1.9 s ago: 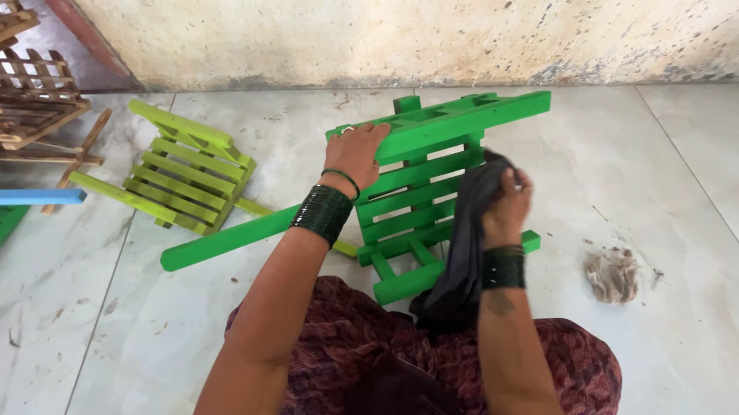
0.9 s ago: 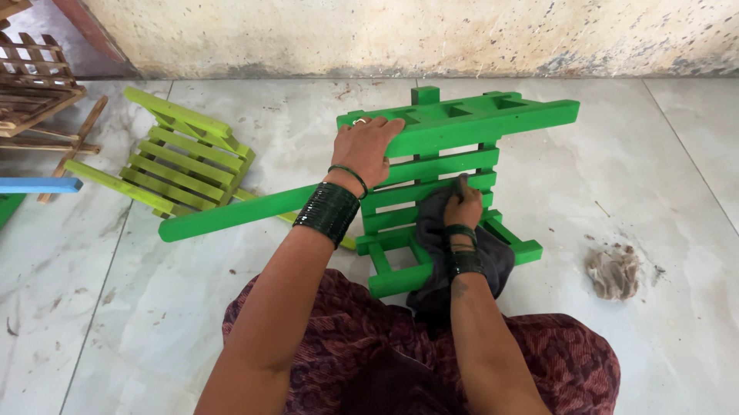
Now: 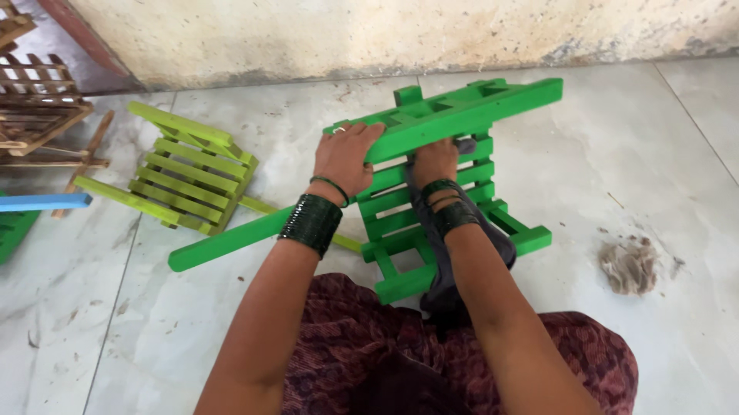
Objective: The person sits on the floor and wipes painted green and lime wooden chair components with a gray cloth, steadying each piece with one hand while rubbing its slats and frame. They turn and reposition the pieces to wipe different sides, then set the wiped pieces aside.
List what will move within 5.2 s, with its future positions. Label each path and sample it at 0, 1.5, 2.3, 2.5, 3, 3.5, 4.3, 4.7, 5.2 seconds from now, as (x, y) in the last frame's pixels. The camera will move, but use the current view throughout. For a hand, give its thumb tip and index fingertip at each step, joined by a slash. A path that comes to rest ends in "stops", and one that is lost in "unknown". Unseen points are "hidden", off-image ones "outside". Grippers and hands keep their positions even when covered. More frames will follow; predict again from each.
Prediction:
green slatted wooden frame with long pole: (425, 180) (439, 189) (439, 192) (435, 191) (440, 188) stops
dark gray cloth: (456, 236) (462, 246) (469, 247) (467, 250) (465, 258) (475, 248) (457, 273) (476, 257) (463, 268)
left hand: (363, 163)/(381, 125) (374, 170)/(399, 135) (387, 174)/(411, 139) (386, 178)/(411, 142) (386, 177)/(408, 140) (394, 177)/(416, 142) (393, 173)/(415, 142) (393, 178)/(417, 144) (393, 180)/(416, 144)
right hand: (417, 151)/(421, 139) (502, 112)/(509, 112) (518, 168)/(530, 156) (515, 147)/(522, 146) (382, 200)/(385, 182) (532, 179)/(534, 170) (378, 259)/(382, 232) (543, 204)/(545, 195) (400, 260)/(382, 247)

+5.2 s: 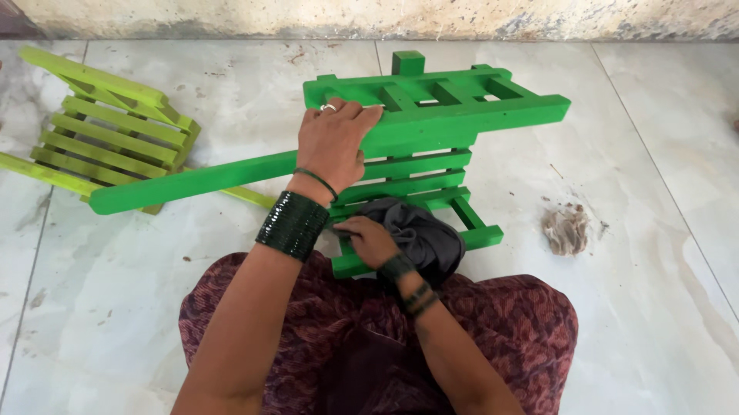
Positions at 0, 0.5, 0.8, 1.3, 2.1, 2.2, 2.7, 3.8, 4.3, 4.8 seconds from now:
green slatted wooden frame with long pole: (404, 161) (406, 163) (409, 165) (433, 174) (429, 167) (427, 167) (398, 165) (396, 154) (379, 124) (372, 127)
dark gray cloth: (421, 239) (425, 236) (419, 241) (414, 252) (377, 279) (374, 277) (379, 282) (386, 275) (396, 253) (397, 238)
left hand: (354, 149)/(378, 110) (396, 148)/(383, 112) (403, 153)/(393, 115) (445, 160)/(446, 126) (428, 150)/(427, 115) (415, 154)/(415, 117) (354, 157)/(341, 111) (357, 263)/(372, 223) (354, 220)/(365, 198) (355, 199)/(369, 172)
right hand: (359, 233)/(341, 221) (455, 198)/(465, 189) (436, 203)/(444, 202) (364, 270)/(364, 262) (382, 273)/(380, 234) (381, 274)/(376, 237) (387, 275)/(375, 244) (388, 260)/(375, 229) (389, 224)/(383, 187) (393, 199)/(391, 159)

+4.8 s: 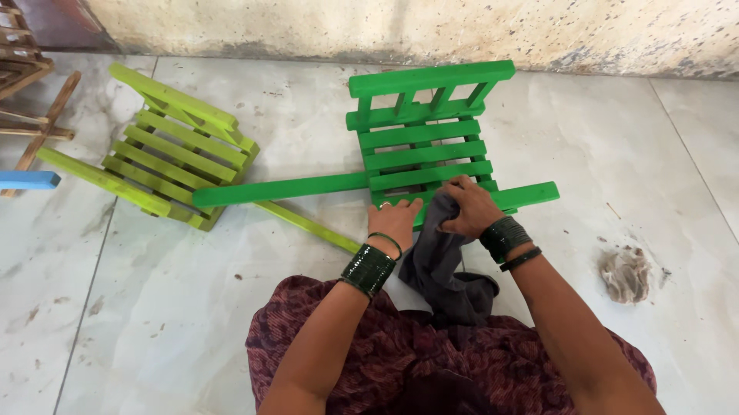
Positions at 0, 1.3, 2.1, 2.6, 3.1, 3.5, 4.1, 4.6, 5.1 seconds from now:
green slatted wooden frame with long pole: (425, 153) (426, 160) (452, 156) (423, 128) (423, 122) (421, 121) (399, 102) (395, 94) (395, 94)
lime slatted wooden frame with long pole: (176, 161) (176, 161) (176, 161) (176, 161) (176, 161) (176, 161) (176, 161) (176, 161) (201, 170)
dark gray cloth: (443, 267) (418, 275) (419, 279) (427, 286) (425, 289) (427, 288) (431, 289) (446, 298) (426, 299)
left hand: (402, 225)/(418, 198) (401, 273)/(387, 260) (406, 265)/(396, 251) (414, 276)/(404, 262) (413, 281)/(405, 268) (413, 282)/(405, 270) (421, 288)/(416, 273) (432, 359)/(441, 345) (429, 348)/(434, 334)
right hand: (442, 227)/(442, 187) (451, 220)/(452, 197) (447, 177)/(464, 153) (392, 149)/(400, 123) (384, 151)/(391, 105) (481, 174)/(503, 128) (469, 141)/(472, 112) (336, 254)/(329, 223) (375, 228)/(361, 209)

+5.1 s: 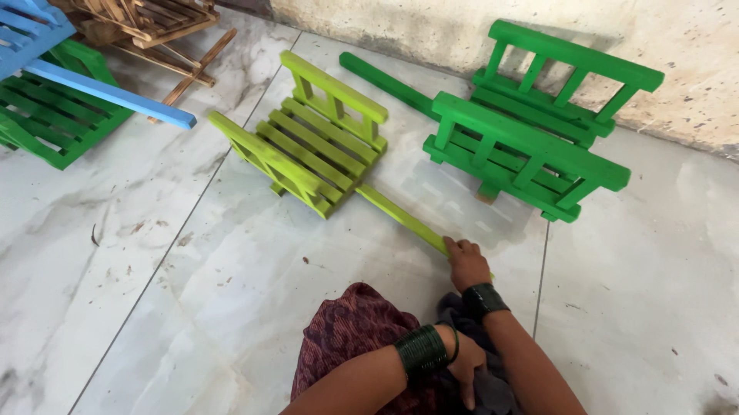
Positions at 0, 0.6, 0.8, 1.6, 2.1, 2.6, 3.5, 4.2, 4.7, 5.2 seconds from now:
lime slatted wooden frame with long pole: (314, 150) (402, 209) (421, 221) stops
dark gray cloth: (479, 352) (487, 343) (487, 331) outside outside (484, 330) (453, 303) (453, 296) (449, 305) (449, 309)
left hand: (468, 406)/(474, 390) (473, 391)/(470, 364) (497, 365)/(474, 343) (477, 356)/(457, 348) (479, 374)/(474, 345) (462, 336)/(466, 322) (431, 307)/(440, 295) (428, 298)/(440, 288) (420, 306)/(436, 291) (423, 311)/(435, 296)
right hand: (450, 257)/(443, 233) (557, 310)/(550, 286) (571, 314)/(581, 293) outside outside (530, 311)/(515, 292) (609, 185)/(613, 183) (733, 256)/(732, 245) (616, 177)/(613, 166) (608, 193)/(611, 176)

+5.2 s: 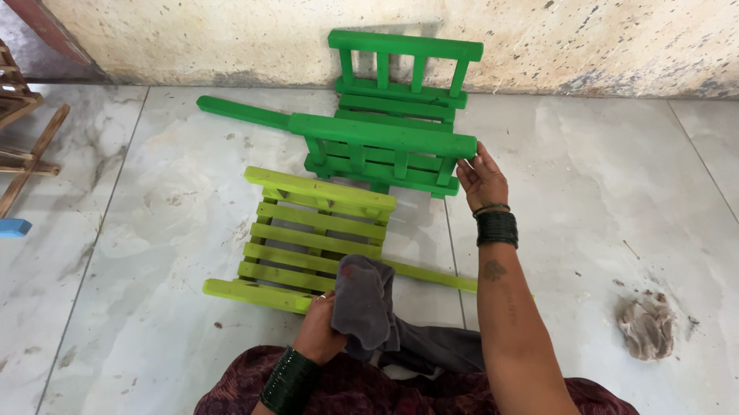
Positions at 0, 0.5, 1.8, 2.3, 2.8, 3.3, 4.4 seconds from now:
lime slatted wooden frame with long pole: (313, 243) (313, 243) (401, 250) (401, 251) (404, 250) stops
dark gray cloth: (375, 315) (376, 301) (502, 331) (484, 328) (564, 362) (391, 329) (427, 326)
left hand: (351, 327)/(359, 307) (354, 313)/(353, 288) (357, 283)/(345, 255) (341, 278)/(333, 256) (358, 279)/(344, 260) (368, 276)/(356, 258) (371, 283)/(356, 270)
right hand: (478, 156)/(476, 141) (394, 304)/(400, 243) (520, 304)/(540, 274) (427, 307)/(414, 276) (687, 357)/(662, 343) (374, 322)/(388, 292) (417, 291)/(421, 264)

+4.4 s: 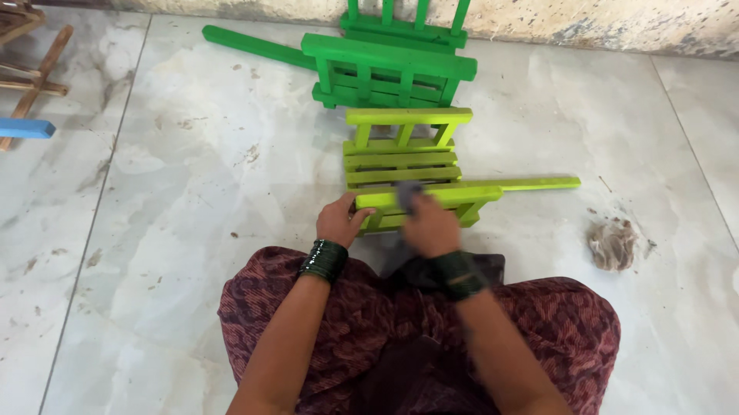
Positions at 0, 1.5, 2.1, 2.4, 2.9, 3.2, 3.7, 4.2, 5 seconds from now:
dark gray cloth: (423, 248) (451, 248) (448, 250) (442, 248) (404, 248) (400, 248) (400, 255) (400, 261) (448, 257)
left hand: (373, 210)/(359, 199) (375, 200)/(364, 190) (379, 199)/(366, 189) (381, 197)/(367, 186) (380, 194)/(366, 183) (381, 194)/(368, 182) (383, 198)/(370, 187) (385, 200)/(372, 189) (386, 198)/(372, 183)
right hand: (414, 217)/(419, 194) (436, 239)/(450, 204) (419, 247)/(440, 217) (406, 258)/(417, 243) (367, 239)/(380, 211) (380, 229)/(381, 213) (391, 243)/(405, 223) (393, 238)/(410, 207) (508, 240)/(504, 239)

